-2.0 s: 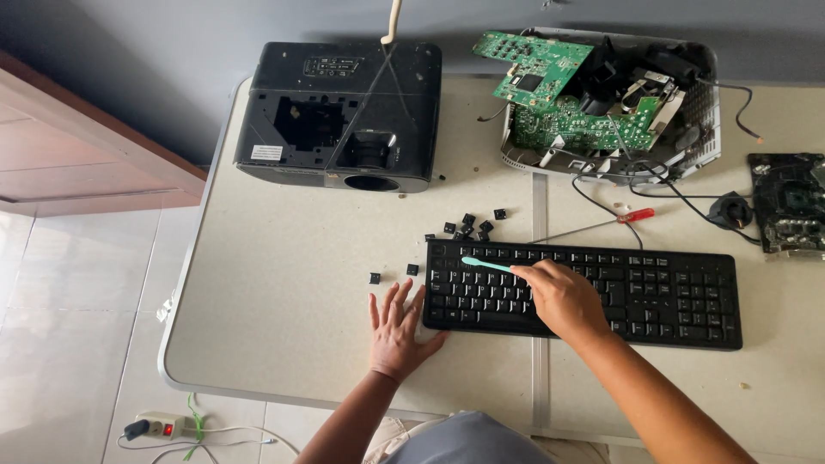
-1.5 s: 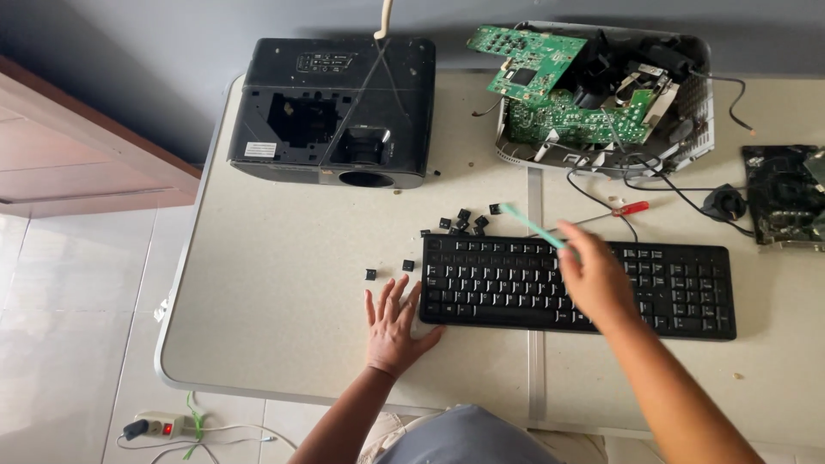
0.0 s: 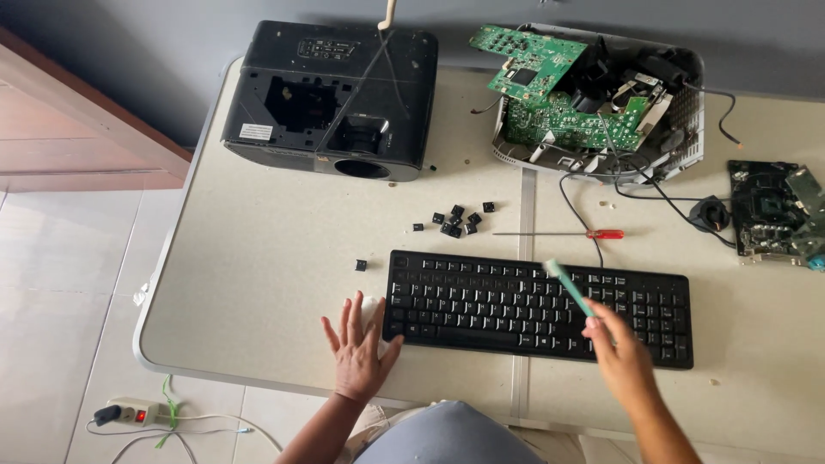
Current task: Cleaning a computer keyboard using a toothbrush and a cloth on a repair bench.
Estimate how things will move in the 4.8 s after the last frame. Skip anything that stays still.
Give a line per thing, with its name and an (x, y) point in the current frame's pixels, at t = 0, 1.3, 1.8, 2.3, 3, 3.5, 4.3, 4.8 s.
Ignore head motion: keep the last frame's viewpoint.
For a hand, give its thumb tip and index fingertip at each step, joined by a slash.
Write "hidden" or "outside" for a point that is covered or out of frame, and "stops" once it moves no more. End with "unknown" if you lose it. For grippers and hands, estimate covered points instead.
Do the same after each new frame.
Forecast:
mint green toothbrush: (574, 293) (477, 280) (460, 280) (481, 283) (491, 288) (505, 275) (497, 283) (500, 279)
left hand: (403, 338)/(383, 301) (415, 346)/(399, 308) stops
right hand: (592, 324)/(587, 303) (498, 293)/(493, 274) (490, 288)/(465, 271) (512, 288)/(489, 275) (515, 300)/(501, 283) (532, 287)/(517, 272) (523, 291)/(507, 277) (519, 293)/(508, 276)

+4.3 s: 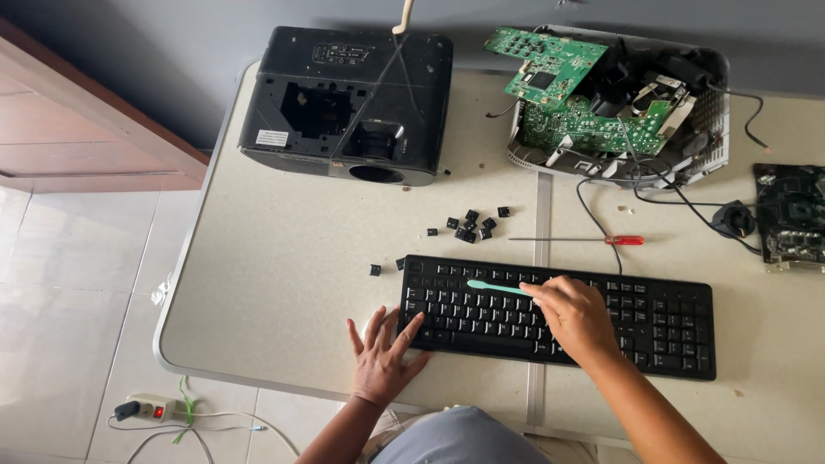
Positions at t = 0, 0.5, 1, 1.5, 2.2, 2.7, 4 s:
mint green toothbrush: (514, 290) (516, 285) (510, 290) (495, 295) (482, 289) (461, 289) (449, 274)
right hand: (541, 298)/(524, 284) (536, 300)/(524, 283) (533, 298)/(518, 284) (520, 307)/(505, 291) (504, 298)/(489, 289) (493, 297)/(471, 287) (476, 289)/(459, 275)

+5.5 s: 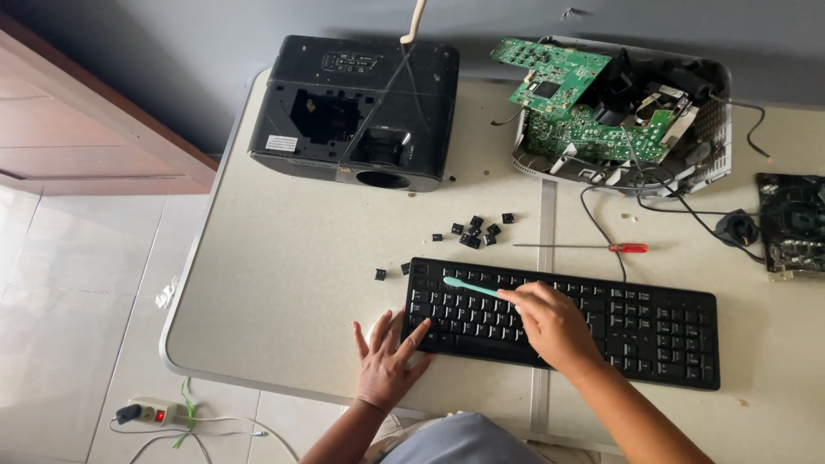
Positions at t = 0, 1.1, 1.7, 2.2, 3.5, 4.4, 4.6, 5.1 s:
mint green toothbrush: (491, 293) (499, 299) (520, 298) (540, 292) (494, 372) hidden hidden (498, 368)
crumpled white cloth: (382, 329) hidden hidden hidden (427, 333) (493, 360) (512, 392) (552, 307)
left hand: (433, 355)/(426, 322) (432, 352)/(425, 320) (432, 354)/(425, 322) (432, 354)/(425, 322) (425, 347)/(394, 298) (475, 359)/(484, 354) (488, 387)/(503, 378) (449, 340)/(401, 285)
right hand: (522, 308)/(503, 292) (522, 316)/(506, 299) (552, 314)/(529, 300) (572, 306)/(552, 292) (501, 385)/(494, 359) (513, 358)/(489, 347) (531, 389)/(490, 347) (547, 323)/(546, 296)

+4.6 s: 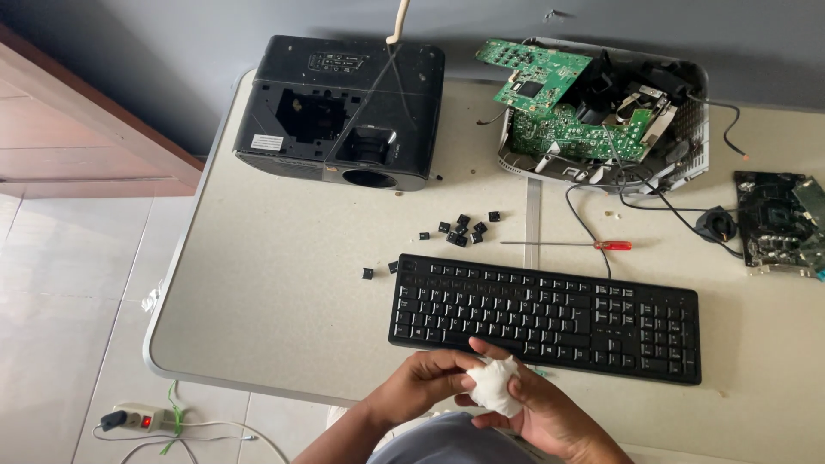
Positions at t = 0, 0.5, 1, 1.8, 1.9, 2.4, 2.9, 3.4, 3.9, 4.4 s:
mint green toothbrush: hidden (482, 362) (482, 362) (482, 362) (482, 362) (482, 362) (482, 362) (491, 371) (531, 309) (521, 301)
crumpled white cloth: (495, 385) (535, 302) (455, 280) (432, 265) (411, 263) (542, 289) (434, 360) (377, 323) (381, 317) (381, 317)
left hand: (471, 381)/(486, 372) (434, 337)/(387, 283) (439, 352)/(398, 292) (439, 350)/(404, 292) (439, 350)/(405, 292) (439, 353)/(405, 293) (446, 377)/(446, 348) (400, 331)/(391, 311) (432, 357)/(392, 301) (432, 353)/(393, 302)
right hand: (513, 382)/(474, 342) (531, 318)/(530, 291) (471, 294)/(455, 278) (437, 278)/(432, 257) (421, 273)/(409, 256) (547, 303)/(539, 285) (427, 374)/(440, 356) (510, 381)/(509, 372) (561, 323)/(553, 312) (544, 316)/(537, 305)

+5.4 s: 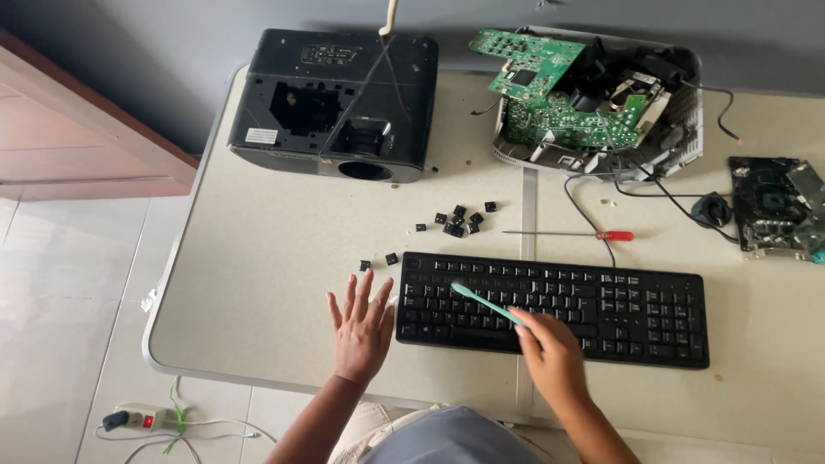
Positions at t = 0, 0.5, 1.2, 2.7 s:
mint green toothbrush: (498, 308) (464, 361) (478, 367) (481, 319)
left hand: (391, 309)/(391, 282) (360, 291)/(356, 275) (358, 275)/(354, 261) (455, 299)/(453, 279)
right hand: (522, 328)/(513, 309) (494, 372)/(479, 358) (512, 368)/(501, 355) (499, 351)/(491, 327)

